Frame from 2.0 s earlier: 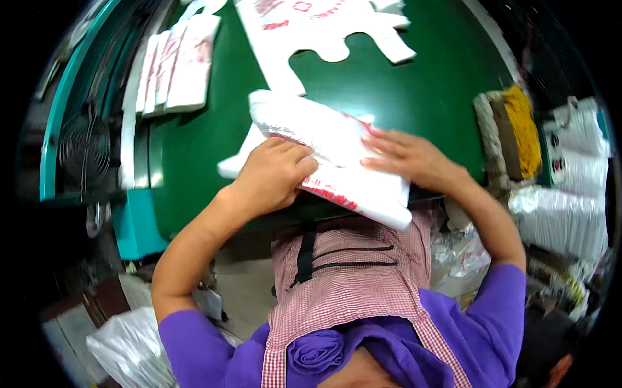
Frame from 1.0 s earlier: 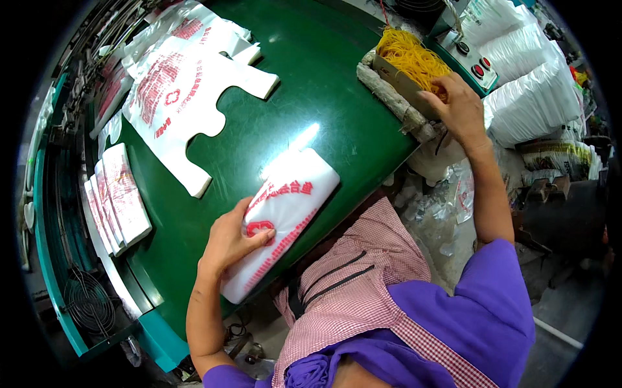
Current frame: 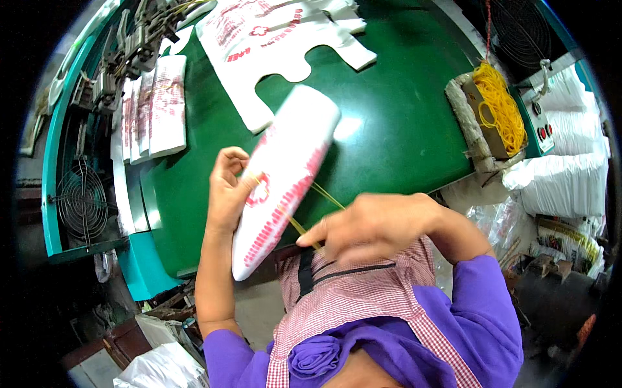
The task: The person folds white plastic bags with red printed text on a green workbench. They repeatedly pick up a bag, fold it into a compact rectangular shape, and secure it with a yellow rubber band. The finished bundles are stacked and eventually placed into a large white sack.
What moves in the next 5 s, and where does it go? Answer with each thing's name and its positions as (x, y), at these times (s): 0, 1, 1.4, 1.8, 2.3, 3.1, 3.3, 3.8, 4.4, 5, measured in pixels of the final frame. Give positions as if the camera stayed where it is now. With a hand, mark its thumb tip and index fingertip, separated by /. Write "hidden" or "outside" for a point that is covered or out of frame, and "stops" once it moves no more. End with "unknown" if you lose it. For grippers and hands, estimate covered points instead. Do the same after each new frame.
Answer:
white bag stack with red print: (284, 179) (187, 116) stops
white bag stack with red print: (272, 48) (288, 122) (287, 121) (290, 119) (291, 120) (312, 182) (328, 157) (331, 182) (338, 196) (333, 173)
yellow rubber band: (316, 204) (163, 92) (163, 92) (163, 92) (163, 92) hidden hidden hidden hidden hidden
yellow rubber band: hidden hidden hidden hidden hidden hidden hidden hidden (500, 120) (405, 133)
left hand: (260, 172)/(248, 154) (268, 261)/(281, 222) (292, 153)/(289, 153) (308, 209)/(325, 177) (293, 156)/(286, 129) (280, 204)/(291, 190) (285, 164)/(293, 151) (280, 221)/(282, 196) (313, 202)/(312, 181) (302, 192)/(309, 157)
right hand: (341, 255)/(334, 245) (400, 219)/(371, 175) (389, 165)/(380, 157) (323, 154)/(319, 139) (330, 165)/(318, 123) (376, 174)/(349, 174) (377, 162)/(347, 155) (380, 201)/(381, 179) (505, 117)/(509, 115) (425, 107)/(414, 120)

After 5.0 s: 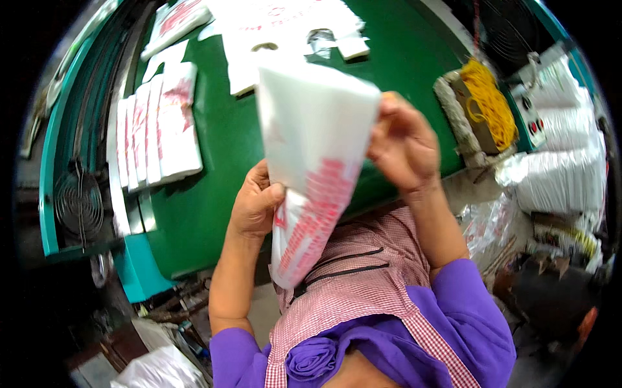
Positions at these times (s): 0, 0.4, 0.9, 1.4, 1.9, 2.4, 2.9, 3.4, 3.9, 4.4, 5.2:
white bag stack with red print: (311, 170) (264, 177) (189, 116) (191, 105) stops
white bag stack with red print: (287, 24) (287, 24) (273, 27) (289, 114) (307, 125) (304, 128) (296, 118) (310, 171) (327, 162) (348, 188) (320, 153)
yellow rubber band: (382, 129) (276, 159) (178, 112) (187, 93) (187, 93) (187, 93) hidden hidden hidden hidden hidden
left hand: (286, 191)/(292, 157) (244, 156)/(241, 151) (208, 151)/(206, 133) (289, 248)/(291, 203) (265, 177)/(267, 167) (311, 203)/(328, 186) (310, 180)/(317, 150) (290, 218)/(297, 202) (290, 172)/(302, 159) (286, 179)/(280, 165) (275, 160)/(272, 133)
right hand: (401, 102)/(389, 116) (308, 159)/(303, 149) (292, 50)/(290, 36) (353, 182)/(338, 156) (409, 189)/(397, 177) (340, 162)/(334, 146) (338, 159)/(327, 138) (379, 150)/(362, 128) (387, 159)/(362, 158) (368, 165)/(371, 154) (421, 65)/(418, 56)

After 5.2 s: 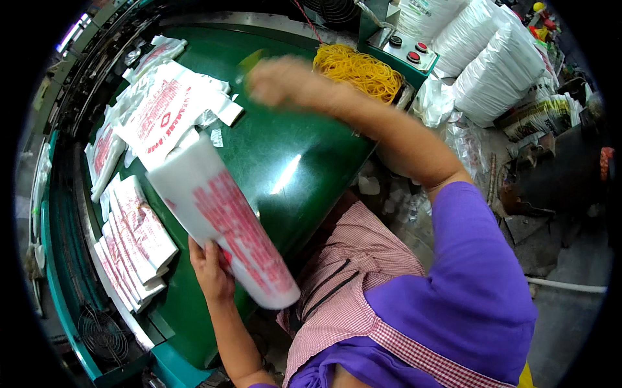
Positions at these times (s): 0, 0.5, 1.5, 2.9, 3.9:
white bag stack with red print: (224, 221) (217, 244) (130, 216) (143, 214) (143, 214)
white bag stack with red print: (170, 112) (170, 112) (164, 137) (212, 215) (221, 217)
yellow rubber band: (251, 64) (215, 142) hidden hidden hidden
left hand: (209, 240)/(200, 220) (221, 258)/(210, 230) (159, 219)/(153, 211) (278, 264)/(278, 238) (250, 247)/(249, 235)
right hand: (264, 98)/(259, 92) (240, 123)/(239, 144) (203, 131)/(202, 130) (273, 219)/(271, 208) (290, 143)/(278, 153)

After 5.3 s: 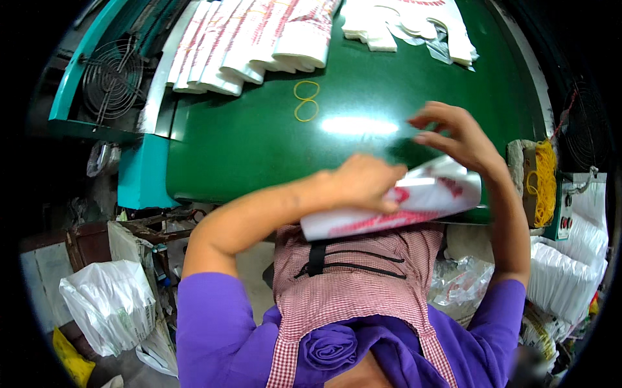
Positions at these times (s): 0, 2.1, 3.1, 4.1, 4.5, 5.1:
white bag stack with red print: (394, 202) (308, 3) stops
white bag stack with red print: (408, 17) (407, 4) (412, 97) (409, 92) (415, 133) (404, 140)
left hand: (390, 206)/(387, 184) (308, 38)/(316, 16) (407, 129)/(397, 124) (386, 148)/(404, 126) (363, 159)/(382, 155) (385, 151)/(389, 139)
right hand: (417, 139)/(412, 124) (421, 39)/(421, 27) (471, 187)/(464, 175) (415, 163)/(424, 128) (474, 150)/(459, 135) (463, 186)/(449, 162)

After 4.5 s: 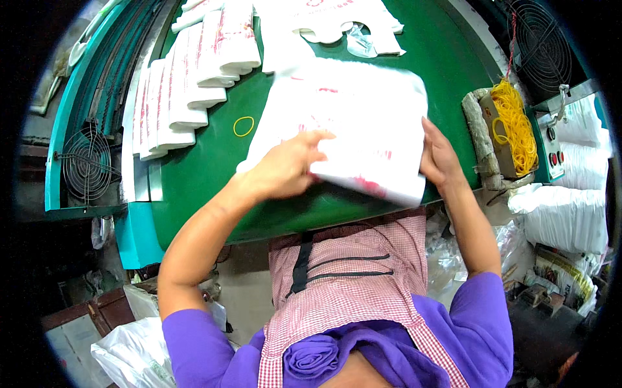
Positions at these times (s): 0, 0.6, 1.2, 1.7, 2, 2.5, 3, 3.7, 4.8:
white bag stack with red print: (345, 131) (336, 142) (346, 165) (285, 241) (251, 173) (284, 179) (267, 46) (239, 36) (239, 36)
white bag stack with red print: (326, 17) (326, 17) (326, 17) (326, 17) (326, 17) (326, 17) (326, 17) (309, 23) (354, 91)
yellow rubber band: (244, 126) (244, 126) (244, 126) (246, 125) (253, 137) (283, 186) hidden hidden hidden
left hand: (309, 173)/(326, 163) (326, 158)/(328, 145) (341, 158)/(339, 128) (269, 261)/(268, 241) (232, 182)/(236, 161) (280, 169)/(278, 133) (248, 119)/(246, 105) (250, 130)/(245, 113) (326, 138)/(337, 117)
right hand: (419, 122)/(401, 113) (416, 163)/(396, 144) (392, 150)/(397, 140) (262, 129)/(260, 119) (250, 154)/(245, 139) (337, 222)/(314, 214) (263, 36)/(274, 7) (344, 70)/(346, 70) (348, 146)/(350, 128)

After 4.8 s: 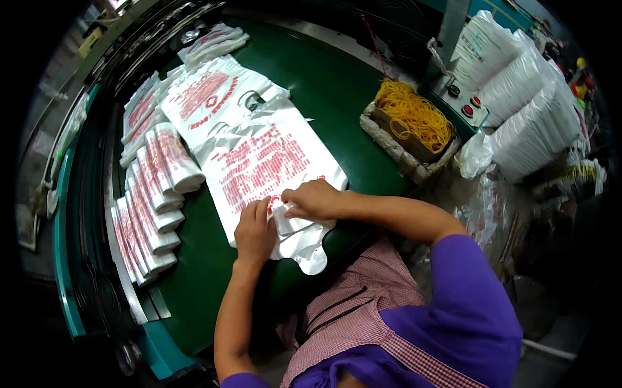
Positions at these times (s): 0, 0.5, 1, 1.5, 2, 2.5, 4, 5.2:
white bag stack with red print: (267, 175) (264, 170) (272, 177) (275, 238) (277, 235) (291, 230) (236, 232) hidden
white bag stack with red print: (209, 97) (209, 97) (209, 97) (209, 97) (209, 97) (209, 97) (209, 97) (251, 176)
left hand: (270, 219)/(269, 199) (264, 213)/(270, 210) (263, 218)/(273, 195) (268, 265)/(271, 250) (272, 263)/(277, 249) (277, 245)/(270, 216) (222, 226)/(209, 206) (274, 280)/(265, 245)
right hand: (290, 217)/(286, 201) (284, 219)/(270, 193) (309, 249)/(299, 226) (332, 229)/(302, 235) (336, 246)/(327, 219) (319, 192)/(321, 180) (265, 226)/(255, 197) (314, 216)/(312, 212)

